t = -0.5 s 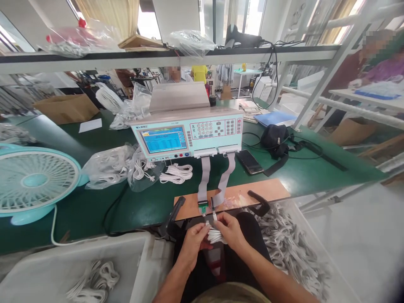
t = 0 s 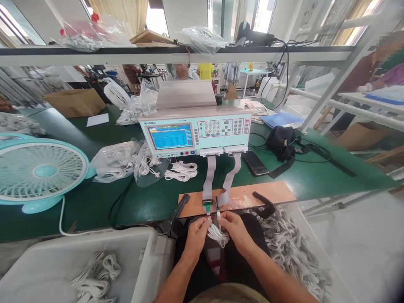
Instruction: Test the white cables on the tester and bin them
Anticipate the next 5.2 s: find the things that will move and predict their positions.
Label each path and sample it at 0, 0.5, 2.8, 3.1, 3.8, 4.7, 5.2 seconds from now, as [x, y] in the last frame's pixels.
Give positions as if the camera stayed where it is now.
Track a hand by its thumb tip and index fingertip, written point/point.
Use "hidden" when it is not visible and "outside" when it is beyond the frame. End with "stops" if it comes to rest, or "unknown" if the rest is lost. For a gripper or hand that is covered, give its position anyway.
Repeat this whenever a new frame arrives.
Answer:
coiled white cable: [218, 235] [212, 233] [219, 235] [239, 254] hidden hidden hidden
coiled white cable: hidden hidden hidden [224, 254] [249, 258] [233, 279] [229, 266]
coiled white cable: hidden hidden hidden [212, 244] [230, 253] [220, 247] [217, 237]
right hand: [217, 217]/[220, 223] [217, 218]/[219, 223] [217, 220]/[220, 224] [240, 238]/[242, 245] [252, 246]/[248, 236] [237, 268]/[235, 267] [228, 243]/[231, 250]

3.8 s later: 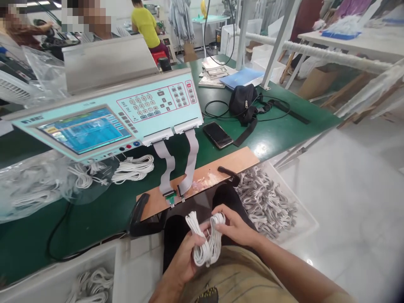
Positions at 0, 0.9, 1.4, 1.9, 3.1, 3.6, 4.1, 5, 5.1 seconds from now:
coiled white cable: [216, 236] [205, 258] [199, 248] [191, 227] [189, 225] [186, 223] stops
coiled white cable: [198, 237] [190, 234] [184, 225] [170, 226] [166, 223] [161, 218] [159, 221] [159, 217] [159, 217]
left hand: [206, 241]/[211, 222] [203, 234]/[203, 237] [195, 225]/[195, 222] [182, 220]/[179, 215] [176, 222]/[174, 233] [174, 211]/[174, 222] [172, 211]/[173, 220] [171, 208]/[173, 218] [172, 208]/[174, 216]
right hand: [216, 224]/[214, 215] [207, 247]/[206, 246] [195, 229]/[198, 234] [183, 212]/[185, 216] [177, 208]/[182, 214] [177, 207]/[181, 212] [178, 207]/[181, 213] [177, 209]/[177, 212] [177, 208]/[178, 211]

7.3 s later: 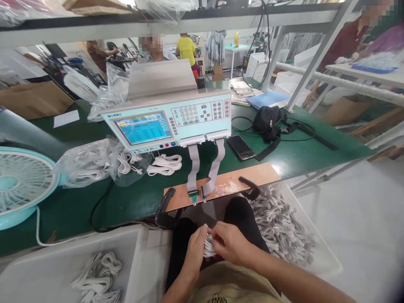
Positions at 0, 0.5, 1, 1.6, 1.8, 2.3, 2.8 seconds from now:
coiled white cable: [209, 245] [207, 224] [207, 220] stops
left hand: [208, 226]/[213, 236] [200, 212]/[205, 214] [196, 211]/[202, 216] stops
right hand: [217, 240]/[215, 241] [206, 207]/[207, 213] [203, 205]/[206, 210] [204, 205]/[203, 208] stops

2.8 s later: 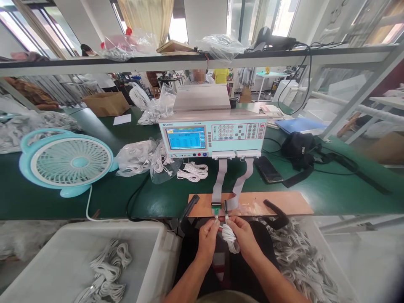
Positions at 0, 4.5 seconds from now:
left hand: [219, 222]/[222, 230] [159, 244]/[168, 245]

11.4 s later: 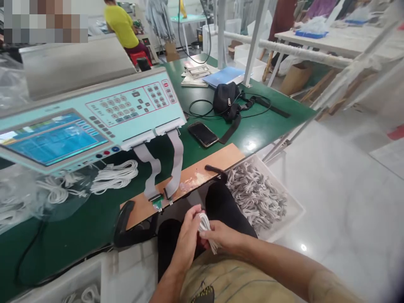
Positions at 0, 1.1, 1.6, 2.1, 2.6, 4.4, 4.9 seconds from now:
coiled white cable: [207, 231] [188, 230] [176, 224] [174, 225] [175, 227] hidden [171, 227]
left hand: [197, 214]/[198, 209] [180, 221]/[184, 224] [165, 219]/[172, 220] [163, 220]/[168, 227] [160, 216]/[167, 224] outside unknown
right hand: [202, 236]/[202, 240] [181, 219]/[186, 223] [169, 211]/[174, 215] [165, 212]/[173, 216] [163, 212]/[170, 215] unknown

